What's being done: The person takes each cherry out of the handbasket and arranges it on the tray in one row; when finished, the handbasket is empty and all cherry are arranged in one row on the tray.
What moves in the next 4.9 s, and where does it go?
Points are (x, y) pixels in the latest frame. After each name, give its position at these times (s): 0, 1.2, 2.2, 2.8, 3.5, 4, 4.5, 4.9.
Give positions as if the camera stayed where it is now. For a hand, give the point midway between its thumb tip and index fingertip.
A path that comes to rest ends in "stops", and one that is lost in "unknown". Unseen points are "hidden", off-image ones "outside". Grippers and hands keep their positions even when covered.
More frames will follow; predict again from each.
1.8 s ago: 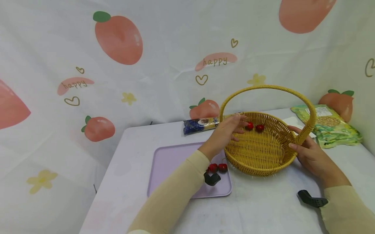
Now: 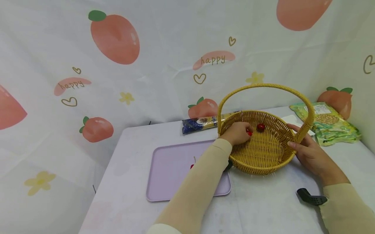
red cherry: (250, 133) (238, 132) (195, 149) (184, 159) (186, 168) stops
left hand: (252, 135) (243, 133) (198, 150) (186, 161) (187, 170) stops

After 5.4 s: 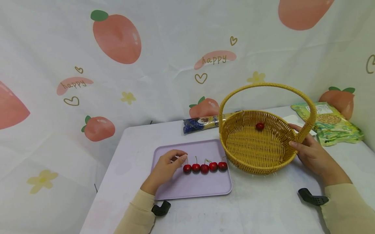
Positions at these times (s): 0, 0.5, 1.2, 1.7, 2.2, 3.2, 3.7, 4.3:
left hand: (185, 157) (207, 140) (247, 123) (264, 114) (274, 118) (280, 131) (274, 132) (260, 128)

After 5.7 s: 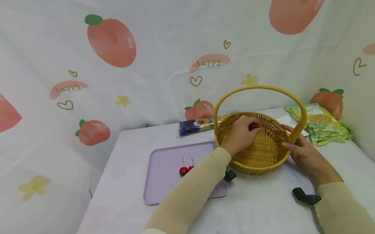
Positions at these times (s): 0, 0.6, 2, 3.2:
dark red cherry: (254, 126) (238, 137) (177, 156) (174, 172)
left hand: (260, 128) (243, 137) (179, 156) (175, 173)

